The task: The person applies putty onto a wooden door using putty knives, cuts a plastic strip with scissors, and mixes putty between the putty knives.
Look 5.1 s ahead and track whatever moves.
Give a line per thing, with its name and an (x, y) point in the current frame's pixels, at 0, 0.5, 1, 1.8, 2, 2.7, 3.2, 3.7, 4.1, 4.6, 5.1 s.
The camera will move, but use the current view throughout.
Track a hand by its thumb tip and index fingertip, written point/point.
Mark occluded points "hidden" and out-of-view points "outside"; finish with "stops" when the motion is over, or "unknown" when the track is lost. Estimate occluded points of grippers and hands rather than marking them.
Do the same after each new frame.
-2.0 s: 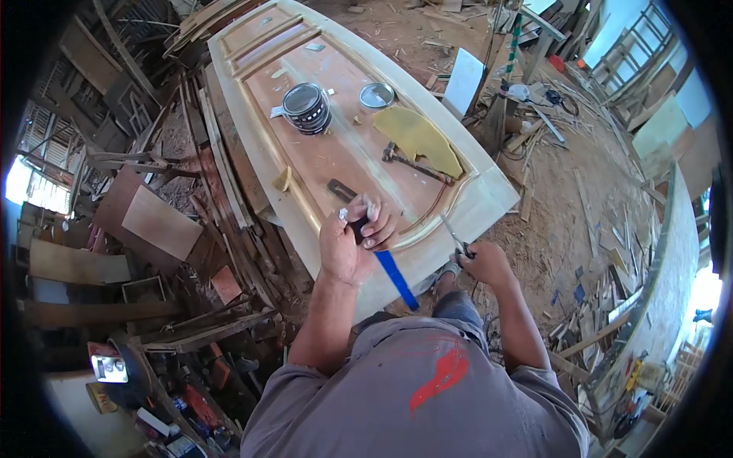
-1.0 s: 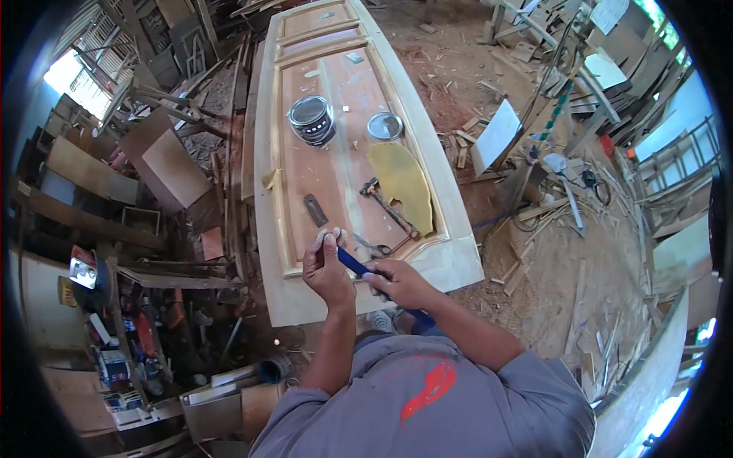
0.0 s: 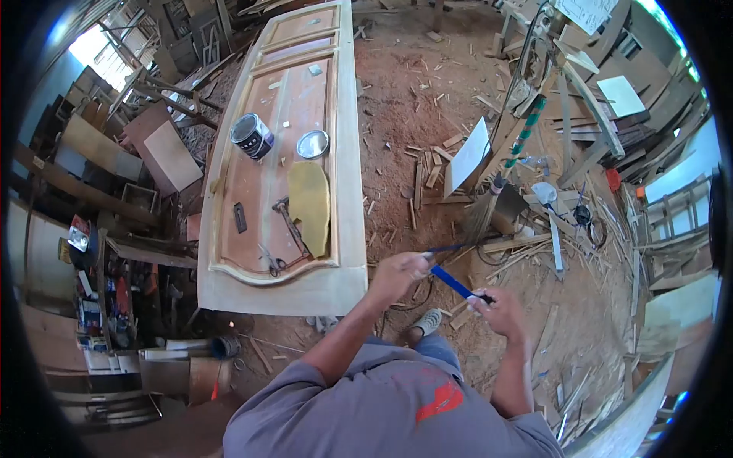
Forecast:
long blue plastic strip: (455, 284) (454, 198) (450, 123) (368, 55) (360, 60) (337, 89) (339, 108) stops
wide green-handled putty knife: (314, 21) (314, 21) (314, 21) (314, 21) (314, 21) (314, 21) (311, 20) (307, 13) (310, 6) stops
narrow putty knife: (314, 70) (314, 70) (314, 70) (314, 70) (314, 70) (314, 70) (298, 53) (288, 22) (297, 6) stops
left hand: (422, 268)/(424, 267) (393, 197)/(407, 193) (358, 74)/(366, 74) (316, 83)/(319, 90) (317, 78)/(318, 85) (315, 63)/(306, 65) (304, 48)/(303, 51) (293, 15)/(290, 20) outside/(293, 5) outside/(301, 3) (313, 1)/(300, 6)
right hand: (472, 300)/(473, 299) (464, 216)/(463, 214) (389, 72)/(388, 71) (342, 39)/(342, 42) (339, 46)/(342, 51) (323, 57)/(325, 60) (313, 18)/(316, 15) (306, 7)/(304, 12) outside/(305, 4) outside/(314, 2) outside/(311, 1)

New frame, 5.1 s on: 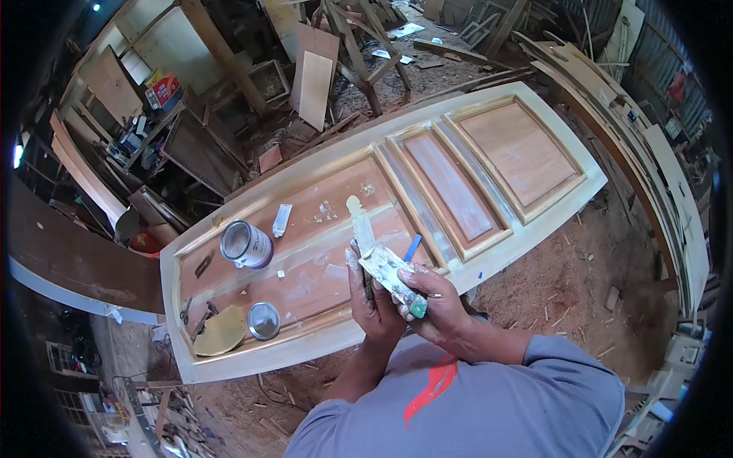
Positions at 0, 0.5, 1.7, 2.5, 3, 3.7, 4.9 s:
wide green-handled putty knife: (392, 278) (406, 269) (415, 262) (436, 269) (453, 268) (463, 262) (435, 242)
narrow putty knife: (364, 243) (362, 250) (383, 247) (398, 244) (407, 256) (411, 259) (412, 240)
left hand: (374, 281)/(349, 254) (361, 276)/(332, 250) (385, 280)/(364, 245) (395, 270)/(379, 239) (418, 276)/(402, 247) (422, 272)/(414, 246) (414, 250)/(412, 236)
right hand: (405, 274)/(388, 267) (420, 256)/(405, 256) (434, 256)/(423, 247) (451, 263)/(442, 257) (464, 264)/(462, 263) (470, 257)/(470, 254) (439, 249)/(442, 246)

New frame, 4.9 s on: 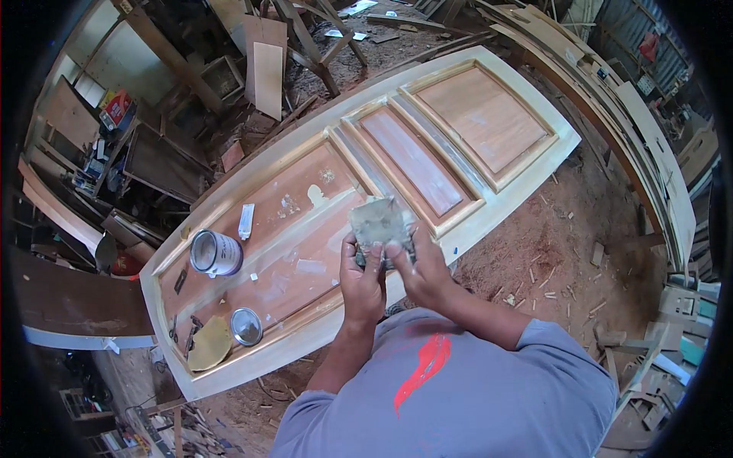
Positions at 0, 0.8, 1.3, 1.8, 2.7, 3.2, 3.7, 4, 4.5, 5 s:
wide green-handled putty knife: (393, 234) (357, 253) (349, 250) (350, 252) (315, 254) (326, 249) (319, 245) (323, 247) (312, 260) (297, 249)
narrow putty knife: (371, 230) (357, 240) (370, 228) (357, 223) (354, 246) (343, 252) (332, 252) (336, 213) (345, 216) (363, 241)
left hand: (371, 245)/(367, 229) (354, 263)/(372, 246) (343, 283)/(361, 253) (357, 270)/(347, 247) (304, 277)/(311, 259) (337, 273)/(334, 252) (326, 265)/(322, 245) (321, 266)/(314, 249) (304, 278)/(302, 265) (286, 268)/(286, 258)
right hand: (397, 242)/(400, 236) (359, 277)/(369, 231) (373, 245)/(374, 219) (368, 243)/(355, 216) (373, 269)/(349, 251) (364, 269)/(336, 240) (343, 276)/(321, 248) (349, 230)/(333, 205) (352, 216)/(347, 214) (366, 251)/(362, 241)

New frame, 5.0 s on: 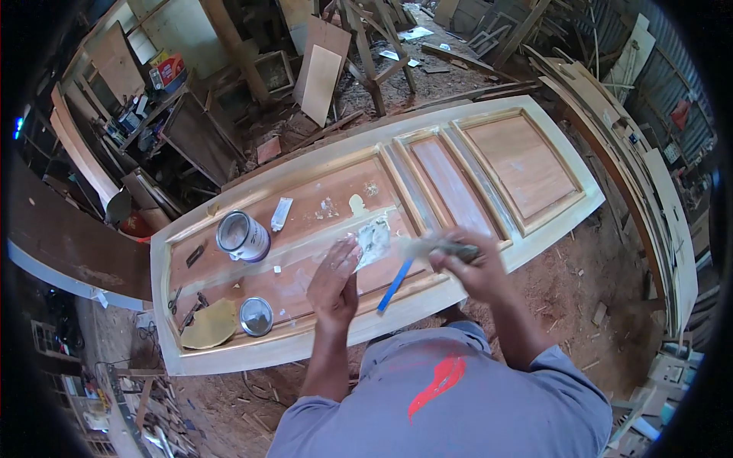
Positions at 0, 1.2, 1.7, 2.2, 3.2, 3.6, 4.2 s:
wide green-handled putty knife: (369, 244) (404, 269) (383, 271) (264, 277) (216, 265) (208, 259) (209, 245)
narrow putty knife: (433, 248) (443, 239) (408, 244) (339, 255) (235, 235) (235, 226) (233, 219)
left hand: (353, 260)/(357, 250) (386, 282)/(391, 276) (371, 283)/(371, 276) (264, 282)/(260, 283) (211, 277)/(213, 272) (201, 265)/(205, 263) (201, 248)/(204, 246)
right hand: (434, 258)/(431, 248) (447, 245)/(434, 242) (413, 249)/(401, 246) (339, 256)/(340, 255) (237, 233)/(239, 231) (237, 222)/(240, 224) (238, 220)/(238, 219)

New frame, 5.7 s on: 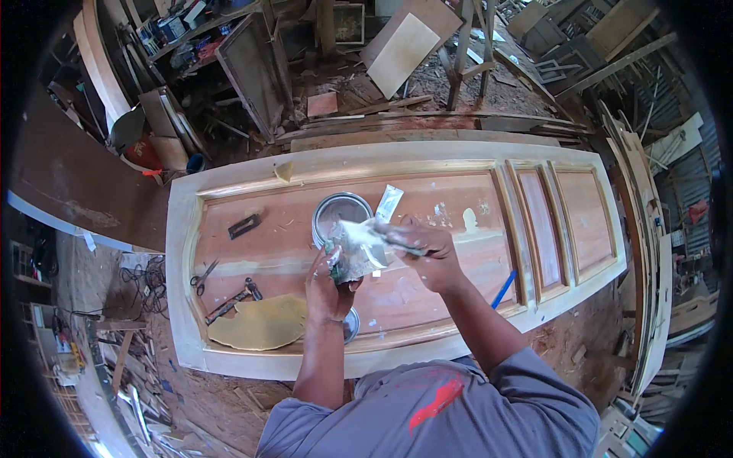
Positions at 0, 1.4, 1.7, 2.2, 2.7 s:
wide green-handled putty knife: (356, 253) (511, 319) (545, 325) (562, 321) (500, 310)
narrow putty knife: (387, 238) (549, 315) (573, 315) (582, 313) (521, 311)
left hand: (333, 249)/(342, 240) (502, 317)/(505, 302) (541, 322)/(542, 313) (560, 321)/(560, 305) (490, 321)/(489, 307)
right hand: (397, 253)/(389, 238) (548, 328)/(557, 324) (572, 329)/(579, 326) (587, 320)/(580, 312) (526, 315)/(522, 311)

